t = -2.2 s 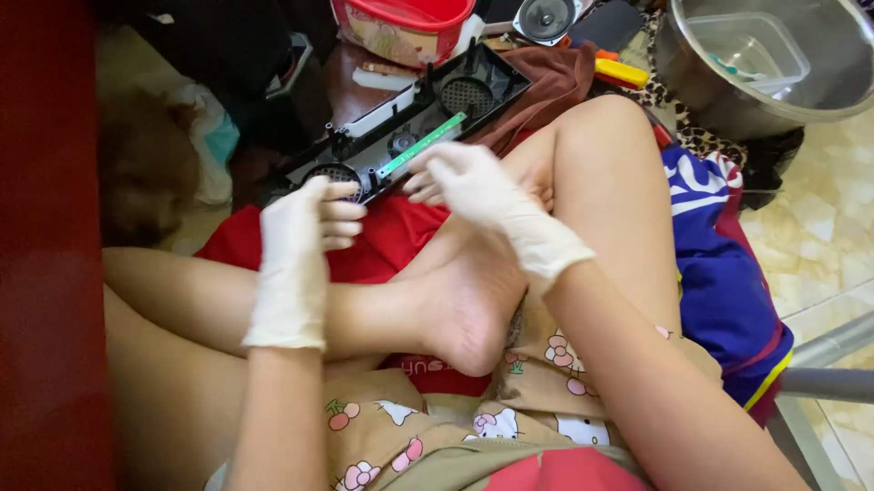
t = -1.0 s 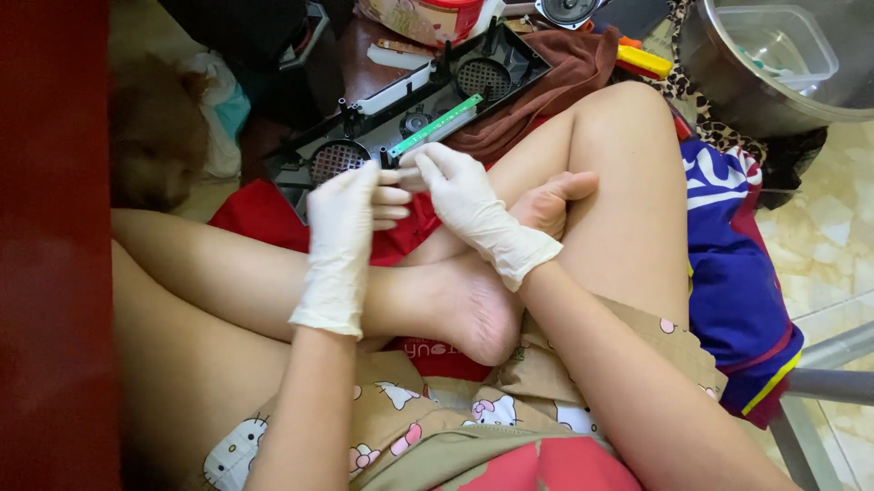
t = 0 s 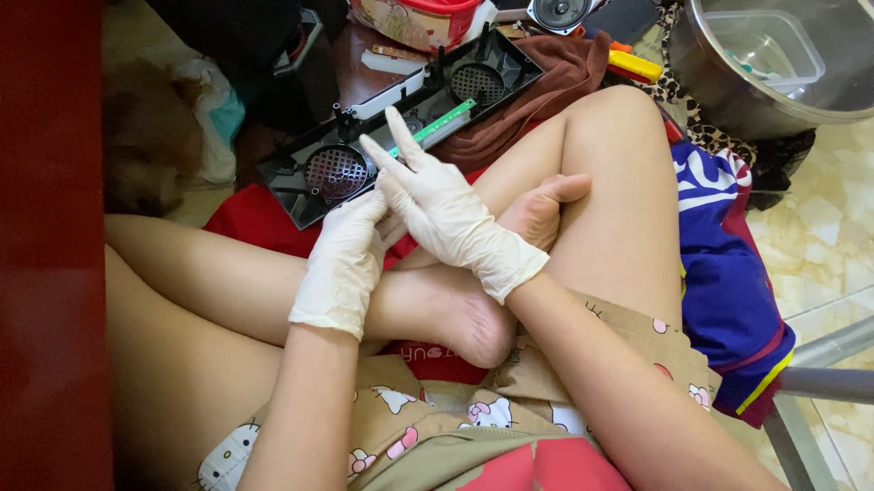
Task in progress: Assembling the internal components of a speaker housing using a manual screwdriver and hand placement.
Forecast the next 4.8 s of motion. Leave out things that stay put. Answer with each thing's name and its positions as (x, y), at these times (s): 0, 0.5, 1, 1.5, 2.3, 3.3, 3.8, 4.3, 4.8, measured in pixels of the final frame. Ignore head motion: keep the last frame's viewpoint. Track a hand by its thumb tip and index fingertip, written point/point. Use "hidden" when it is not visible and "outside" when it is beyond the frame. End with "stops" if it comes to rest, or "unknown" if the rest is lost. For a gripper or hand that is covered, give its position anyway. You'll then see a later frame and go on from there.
long black speaker housing panel: (403, 124) (403, 124) (403, 124) (403, 124) (375, 133) (369, 136) (371, 136) stops
left hand: (390, 171)/(393, 179) (386, 173)/(390, 177) (387, 165)/(386, 176) (376, 178)/(382, 181) (316, 198)/(299, 177) (303, 194)/(298, 184) (311, 199)/(305, 187) stops
right hand: (384, 181)/(360, 141) (388, 176)/(379, 169) (389, 179)/(385, 170) (379, 183)/(374, 180) (378, 160)/(375, 149) (368, 156)/(371, 152) (362, 186)/(383, 156) (367, 181)/(369, 166) (418, 167)/(414, 148)

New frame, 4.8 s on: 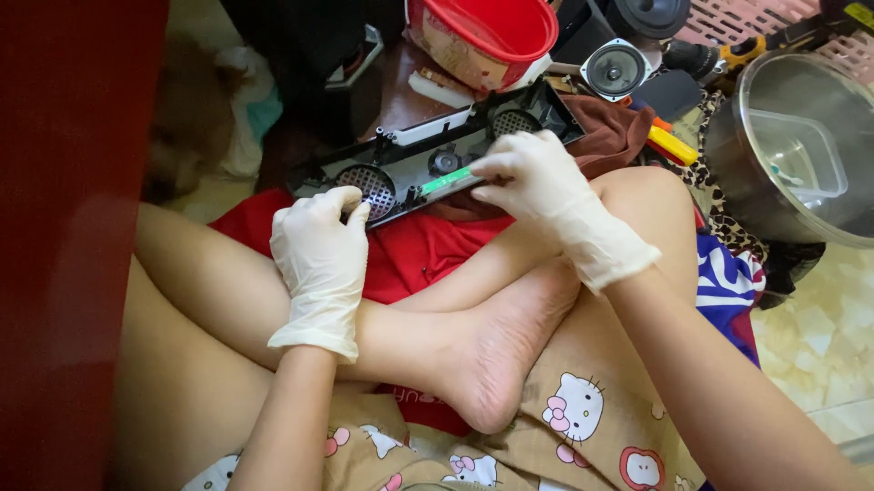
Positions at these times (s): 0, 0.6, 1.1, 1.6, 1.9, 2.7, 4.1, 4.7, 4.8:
yellow and red screwdriver: (668, 142) (668, 142) (663, 154) (690, 149) (703, 159) (719, 170) (771, 130) (628, 111) (596, 123)
long black speaker housing panel: (438, 160) (471, 164) (473, 164) (469, 165) (471, 164) (456, 168) (456, 168) (468, 143) (452, 146)
small silver-rimmed speaker driver: (615, 70) (615, 70) (615, 70) (615, 70) (615, 70) (632, 104) (637, 95) (629, 92) (629, 92)
left hand: (366, 215)/(359, 201) (535, 181)/(546, 146) (523, 162)/(532, 136) (476, 172)/(478, 138) (475, 173)/(472, 136) (644, 130)/(638, 106) (631, 132)/(643, 80) (468, 179)/(445, 152) (452, 183)/(430, 158)
right hand: (475, 202)/(475, 182) (658, 153)/(671, 123) (650, 172)/(671, 154) (689, 164)/(705, 163) (731, 154)/(712, 174) (743, 158)/(710, 188) (795, 143)/(779, 128) (705, 86)/(644, 91) (674, 77)/(621, 93)

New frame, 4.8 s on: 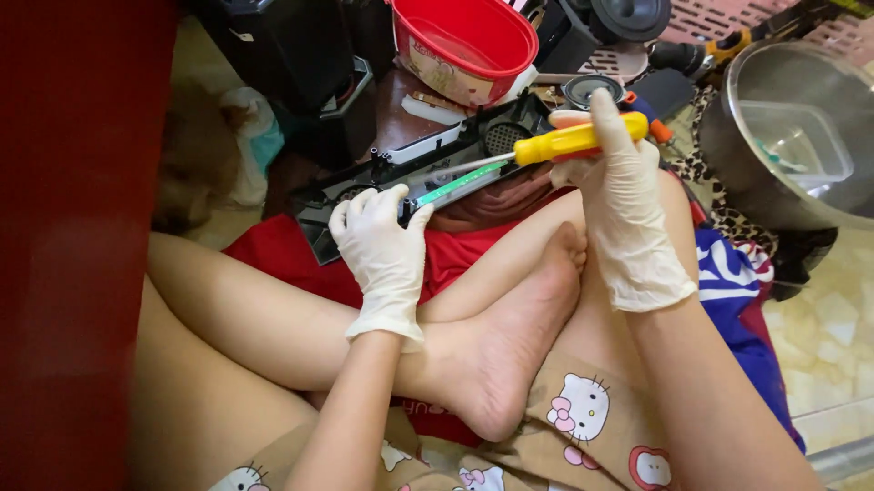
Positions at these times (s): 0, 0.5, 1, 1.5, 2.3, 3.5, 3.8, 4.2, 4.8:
yellow and red screwdriver: (539, 147) (490, 155) (463, 144) (426, 148) (438, 163) (475, 198) (459, 183) (455, 177) (450, 183)
long black speaker housing panel: (429, 177) (419, 192) (417, 190) (407, 200) (404, 200) (413, 192) stops
left hand: (428, 211)/(405, 190) (414, 219)/(400, 210) (415, 216)/(402, 211) (421, 217)/(406, 213) (410, 218)/(402, 216) (421, 221)/(416, 214) (423, 220)/(418, 212) (422, 219)/(416, 211) (423, 213)/(416, 208)
right hand: (602, 102)/(565, 118) (505, 91)/(501, 118) (449, 84)/(475, 94) (400, 112)/(421, 134) (425, 182)/(413, 123) (444, 222)/(466, 184) (424, 198)/(476, 171) (444, 181)/(460, 144) (428, 204)/(435, 142)

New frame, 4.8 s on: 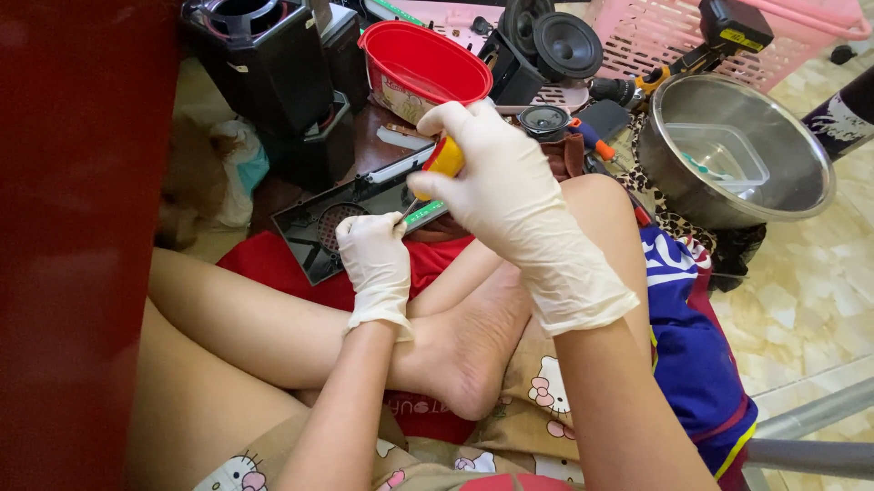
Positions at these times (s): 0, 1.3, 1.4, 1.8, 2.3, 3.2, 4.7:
right hand: (417, 190)/(421, 134) (426, 193)/(414, 134) (425, 193)/(417, 151) (431, 192)/(427, 122) (438, 194)/(432, 138) (434, 195)/(432, 132) (433, 195)/(434, 162)

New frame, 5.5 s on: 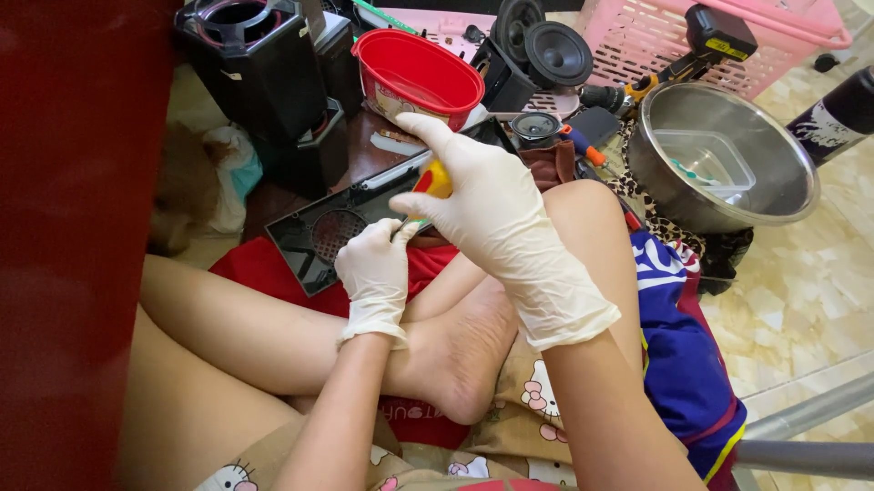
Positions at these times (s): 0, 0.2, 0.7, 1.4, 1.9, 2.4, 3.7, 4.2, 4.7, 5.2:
yellow and red screwdriver: (430, 187) (428, 196) (431, 195) (432, 199) (431, 203) stops
right hand: (404, 211)/(403, 117) (412, 215)/(393, 163) (416, 205)/(433, 147) (416, 220)/(427, 171) (417, 228)/(428, 172) (411, 241)/(417, 191) (417, 236)/(425, 168) (427, 229)/(424, 166) (427, 233)/(430, 177) (415, 230)/(416, 184)

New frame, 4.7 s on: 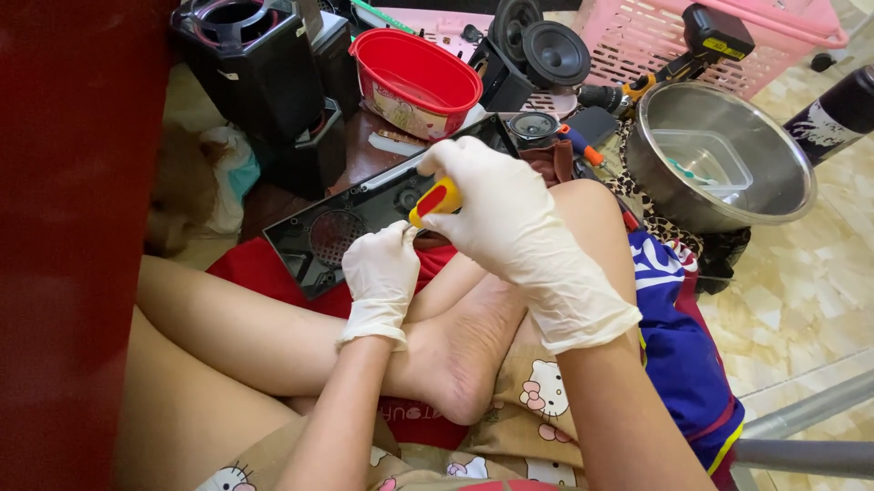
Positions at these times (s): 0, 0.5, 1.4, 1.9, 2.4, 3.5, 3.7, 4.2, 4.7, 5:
yellow and red screwdriver: (432, 205) (431, 205) (436, 204) (428, 200) (424, 195) (418, 206) (418, 208) (422, 207) (494, 175) (522, 211)
left hand: (414, 233)/(409, 227) (411, 236)/(408, 231) (415, 232)/(410, 224) (418, 232)/(414, 229) (416, 235)/(409, 235) (403, 238)/(401, 251) (402, 237)/(400, 251) (403, 237)/(403, 247) (426, 248)/(390, 198) (410, 250)/(372, 199)
right hand: (428, 230)/(432, 174) (417, 227)/(418, 182) (424, 225)/(408, 154) (413, 225)/(407, 157) (409, 220)/(408, 164) (411, 232)/(405, 188) (411, 235)/(407, 188) (405, 227)/(419, 191) (500, 148)/(523, 152) (549, 182)/(562, 188)

